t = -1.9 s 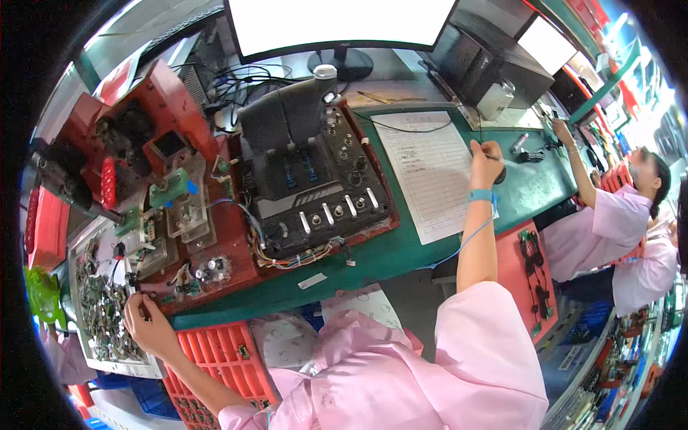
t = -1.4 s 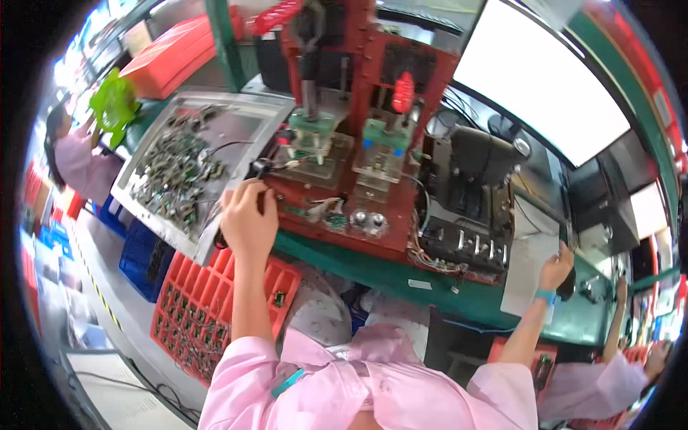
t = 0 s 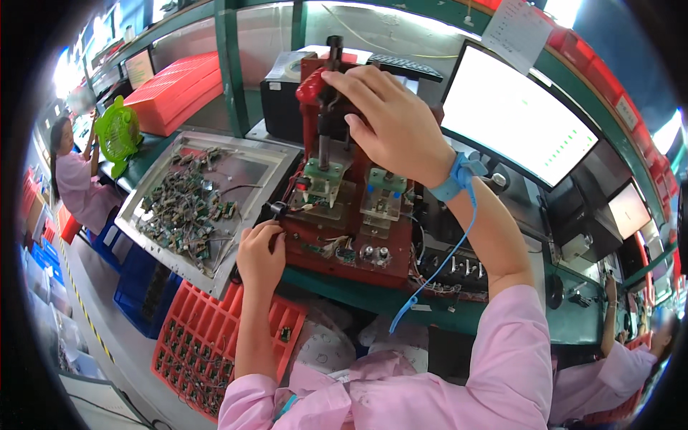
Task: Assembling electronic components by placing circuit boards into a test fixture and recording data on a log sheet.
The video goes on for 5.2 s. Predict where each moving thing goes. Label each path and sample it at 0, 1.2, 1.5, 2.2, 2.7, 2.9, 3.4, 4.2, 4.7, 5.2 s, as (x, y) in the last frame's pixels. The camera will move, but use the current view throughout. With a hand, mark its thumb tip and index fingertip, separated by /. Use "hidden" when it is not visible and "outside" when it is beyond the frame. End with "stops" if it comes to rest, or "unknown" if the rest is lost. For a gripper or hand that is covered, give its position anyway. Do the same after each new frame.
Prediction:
red toggle clamp lever: hidden (398, 160) (400, 158) (410, 92) stops
small green circuit board with colored wires: hidden hidden hidden (372, 217) (376, 216) (375, 239) (426, 240) (446, 246) stops
roll of white masking tape: hidden hidden hidden hidden hidden hidden hidden hidden (351, 304) (372, 321)
left hand: (280, 234)/(278, 230) (288, 212)/(285, 195) (300, 188)/(301, 176) (291, 189)/(294, 181) (294, 193)/(297, 179) (302, 203)/(299, 182) (284, 144)/(281, 128) (240, 77)/(237, 71) (350, 346)/(339, 324) (376, 367)/(368, 346)
right hand: (352, 114)/(333, 81) (386, 162)/(383, 143) (386, 161)/(387, 146) (437, 120)/(437, 109) (390, 218)/(390, 217) (396, 241)/(392, 237) (453, 245)/(449, 240) (487, 258)/(485, 246) (444, 320)/(441, 298) (400, 342)/(404, 310)

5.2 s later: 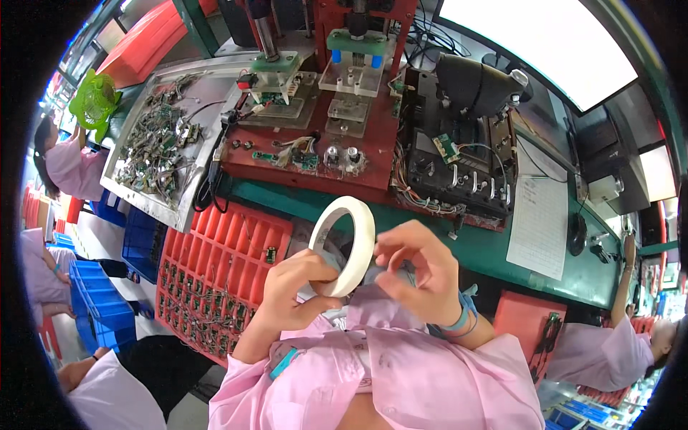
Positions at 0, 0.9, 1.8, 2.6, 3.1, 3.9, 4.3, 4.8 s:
roll of white masking tape: (342, 247) (324, 226) (308, 235) (315, 231) (318, 233) (193, 34) hidden hidden
short strip of masking tape: hidden hidden (356, 243) (360, 241) (461, 229) (568, 214) (555, 210) (421, 228)
left hand: (346, 308)/(335, 280) (362, 274)/(351, 241) (338, 251)/(315, 234) (354, 261)/(342, 248) (350, 280)/(356, 269) (182, 71)/(180, 50) outside (340, 253)/(347, 244)
right hand: (375, 279)/(378, 236) (368, 266)/(373, 262) (371, 255)/(375, 247) (370, 247)/(369, 232) (373, 253)/(376, 246) (560, 220)/(573, 208) (541, 224)/(560, 207) (430, 265)/(427, 225)

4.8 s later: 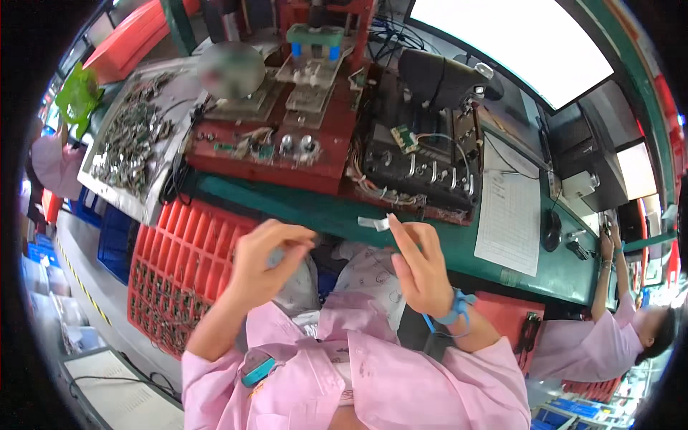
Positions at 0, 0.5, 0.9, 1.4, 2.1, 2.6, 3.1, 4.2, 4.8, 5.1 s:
short strip of masking tape: (383, 224) (392, 232) (426, 243) (441, 247) (440, 247) (435, 244) stops
clear pen with black grip: (502, 172) (502, 172) (502, 172) (502, 172) (502, 172) (502, 172) (502, 172) (496, 257) (489, 257) (489, 254)
left hand: (301, 249)/(308, 239) (384, 233)/(381, 226) (414, 241)/(412, 237) (422, 248)/(424, 245) (420, 252)/(422, 246) (413, 256)/(420, 249) (410, 257)/(420, 252) (411, 268)/(421, 263) stops
right hand: (394, 263)/(388, 220) (392, 267)/(399, 229) (450, 268)/(464, 251) (446, 252)/(448, 251) (430, 249)/(445, 252) (430, 247)/(448, 250) (475, 233)/(482, 233) (448, 233)/(460, 249) (436, 229)/(445, 243) (441, 235)/(449, 245)

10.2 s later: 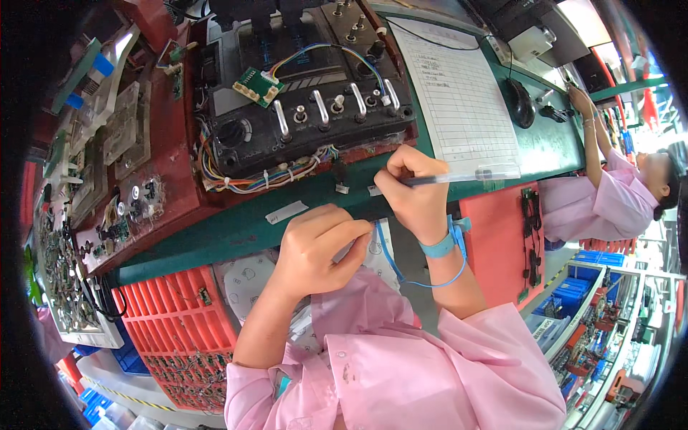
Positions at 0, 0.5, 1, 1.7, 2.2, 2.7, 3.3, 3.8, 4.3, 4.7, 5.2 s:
clear pen with black grip: (453, 177) (453, 177) (456, 179) (458, 180) (459, 182) (458, 178) (468, 183) (466, 177) stops

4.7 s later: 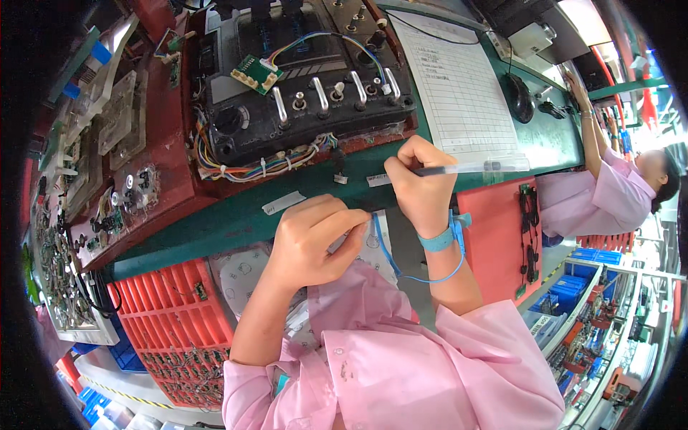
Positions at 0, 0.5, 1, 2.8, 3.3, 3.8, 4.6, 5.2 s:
right hand: (394, 159)/(407, 169) (394, 159)/(408, 169) (393, 160)/(407, 170) (398, 157)/(412, 169) (403, 157)/(416, 169) (401, 157)/(414, 169) (384, 164)/(396, 172) (381, 165)/(395, 175)

